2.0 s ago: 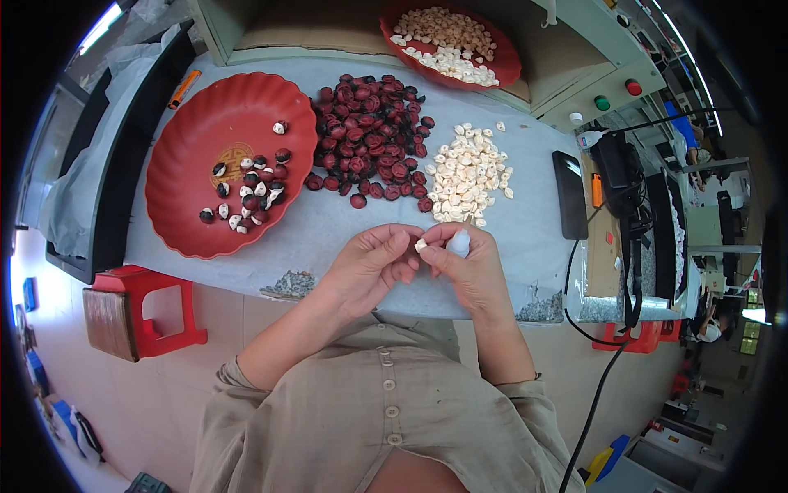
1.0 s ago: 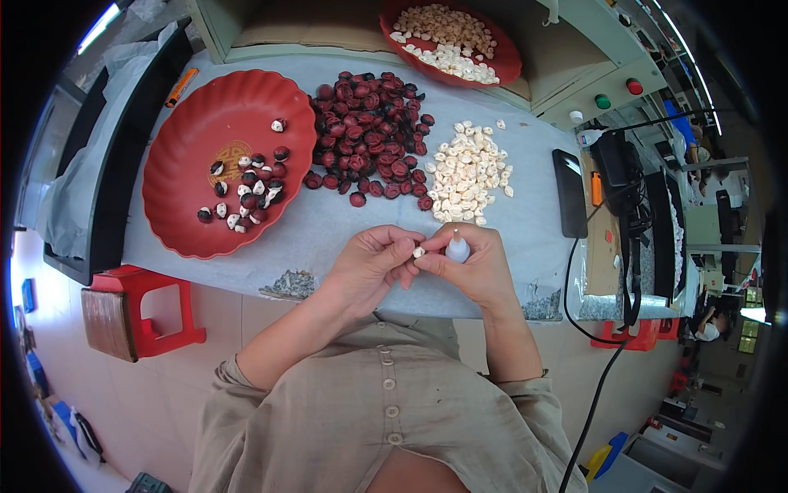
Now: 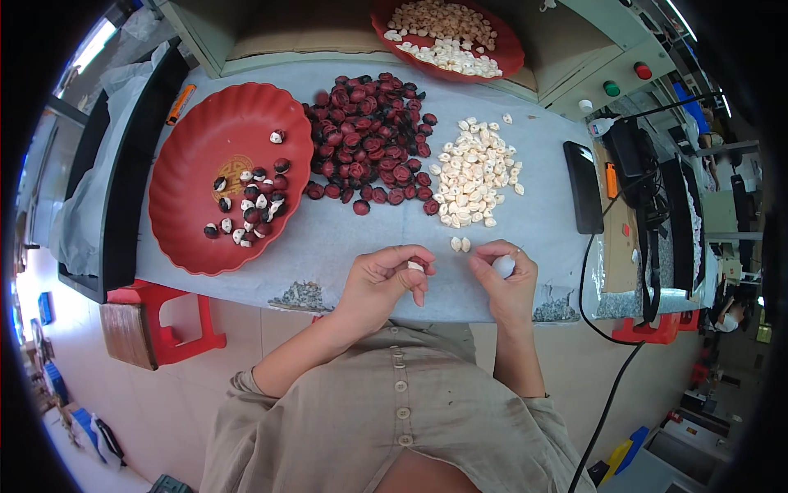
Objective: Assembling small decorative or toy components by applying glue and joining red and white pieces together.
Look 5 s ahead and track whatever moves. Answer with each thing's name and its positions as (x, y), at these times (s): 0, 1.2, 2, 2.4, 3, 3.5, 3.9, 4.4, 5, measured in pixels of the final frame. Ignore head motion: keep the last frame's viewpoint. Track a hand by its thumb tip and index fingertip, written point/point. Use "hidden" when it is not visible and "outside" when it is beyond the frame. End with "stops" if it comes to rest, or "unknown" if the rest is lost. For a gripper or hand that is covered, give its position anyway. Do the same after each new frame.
translucent glue bottle: (504, 265) (505, 264) (502, 252) (502, 245) (504, 242) (489, 268) (487, 270) (486, 273) (490, 276)
dark red round piece: (431, 207) (431, 207) (428, 219) (407, 241) (411, 248) stops
left hand: (421, 272)/(432, 258) (354, 212)/(351, 192) (421, 231)/(419, 221) (396, 242)/(406, 226) (397, 245)/(418, 229) (397, 246)/(420, 229) unknown
right hand: (473, 261)/(478, 251) (475, 259)/(479, 252) (499, 250)/(504, 235) (506, 248)/(505, 227) (531, 238)/(512, 222) (487, 277)/(499, 255) (480, 278)/(494, 257) (475, 280)/(492, 260) (475, 282)/(497, 263)

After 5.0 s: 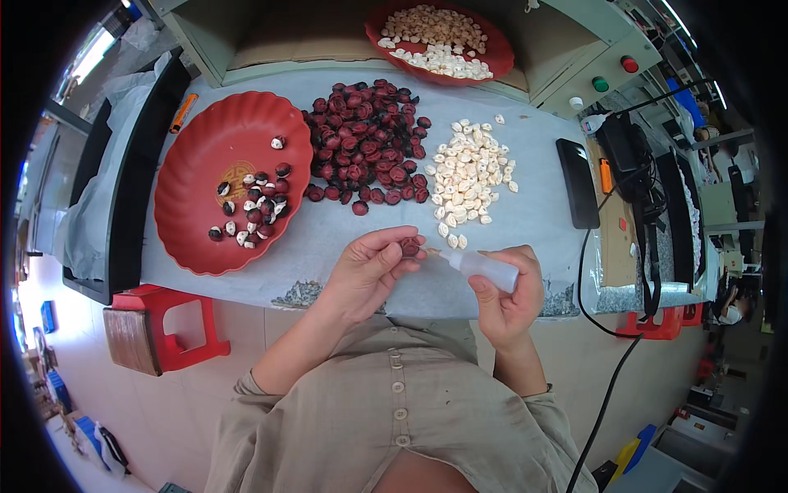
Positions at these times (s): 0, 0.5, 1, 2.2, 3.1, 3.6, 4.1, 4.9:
translucent glue bottle: (485, 269) (495, 269) (483, 261) (526, 240) (509, 261) (510, 264) (510, 251) (465, 253)
small white piece: (462, 242) (462, 242) (462, 242) (462, 242) (487, 256) (483, 252) (484, 252) (424, 254)
right hand: (470, 275)/(491, 256) (478, 275)/(496, 258) (477, 265)/(488, 249) (509, 244)/(524, 228) (495, 260)/(497, 254) (492, 258)/(494, 254) (491, 256)/(494, 247) (432, 264)/(437, 245)

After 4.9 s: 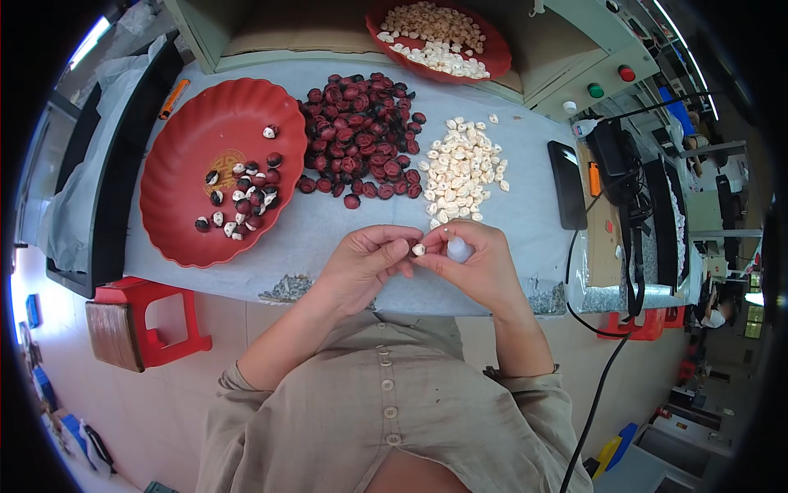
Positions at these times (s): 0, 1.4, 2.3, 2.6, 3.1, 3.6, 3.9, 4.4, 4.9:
translucent glue bottle: (458, 249) (488, 247) (486, 245) (480, 246) (478, 250) (479, 253) (476, 244) (479, 251) (469, 254)
dark red round piece: (352, 201) (352, 201) hidden hidden (357, 222) (370, 221) (396, 230) stops
left hand: (402, 241)/(417, 234) (404, 251)/(414, 241) (344, 219)/(359, 200) (344, 214)/(358, 197) (355, 231)/(361, 214) (370, 226)/(359, 213) (389, 228)/(395, 214) (375, 228)/(392, 213) (376, 229)/(398, 216)
right hand: (424, 259)/(429, 241) (472, 245)/(477, 231) (471, 246)/(475, 231) (483, 244)/(485, 217) (485, 244)/(483, 221) (486, 246)/(483, 223) (486, 243)/(483, 224) (475, 258)/(484, 235) (458, 260)/(475, 237)

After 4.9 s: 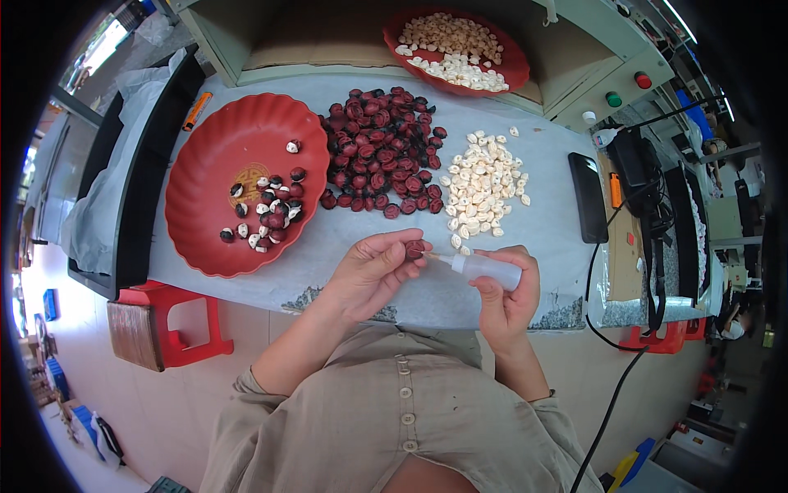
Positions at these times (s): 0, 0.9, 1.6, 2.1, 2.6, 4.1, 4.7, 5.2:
translucent glue bottle: (488, 270) (482, 278) (487, 283) (488, 265) (487, 263) (486, 247) (505, 259) (499, 256)
right hand: (477, 276)/(494, 253) (463, 285)/(489, 261) (467, 288)/(494, 264) (482, 266)/(490, 251) (479, 265)/(490, 247) (471, 244)/(478, 237) (491, 256)/(492, 247) (483, 261)/(486, 249)

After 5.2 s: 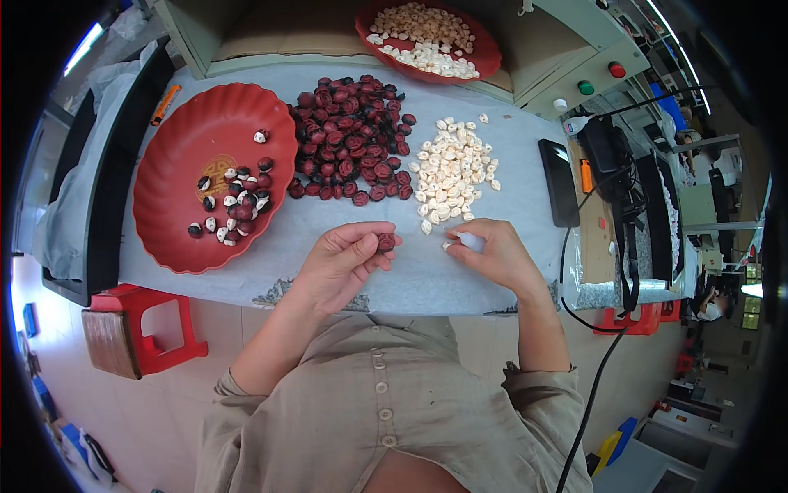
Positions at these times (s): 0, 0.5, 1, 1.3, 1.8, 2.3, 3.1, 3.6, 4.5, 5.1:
translucent glue bottle: (470, 242) (443, 239) (434, 239) (432, 242) (468, 236) (465, 245) (470, 247) (484, 239) (464, 258) (461, 264)
small white piece: (447, 245) (410, 240) (399, 241) (397, 242) (392, 241) (387, 251) hidden hidden hidden hidden
dark red round piece: (359, 197) (359, 197) (359, 197) (359, 197) (359, 197) (359, 197) (381, 218) (394, 230) (387, 240) (388, 240)
right hand: (455, 247)/(457, 235) (415, 250)/(419, 235) (403, 251)/(408, 234) (400, 253)/(410, 240) (459, 231)/(460, 212) (460, 243)/(458, 222) (475, 236)/(465, 213) (481, 243)/(486, 218) (450, 262)/(469, 242) (442, 270)/(466, 246)

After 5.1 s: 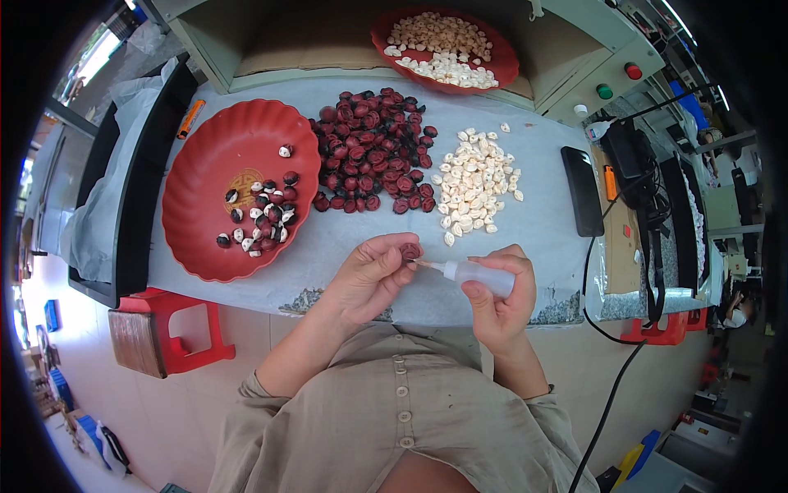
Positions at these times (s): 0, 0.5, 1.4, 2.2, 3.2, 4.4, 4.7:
translucent glue bottle: (480, 276) (481, 280) (487, 264) (492, 255) (468, 246) (484, 251) (480, 257)
small white piece: (449, 238) (449, 238) (449, 238) (449, 238) hidden (462, 248) (438, 255)
left hand: (394, 249)/(413, 238) (392, 251)/(412, 237) (396, 250)/(416, 240) (401, 255)/(418, 244) (393, 254)/(413, 243) (396, 255)/(413, 242) (415, 252)/(430, 245)
right hand: (462, 282)/(485, 258) (458, 286)/(488, 263) (476, 266)/(489, 250) (476, 259)/(491, 236) (456, 249)/(453, 237) (469, 254)/(471, 243) (445, 264)/(446, 248)

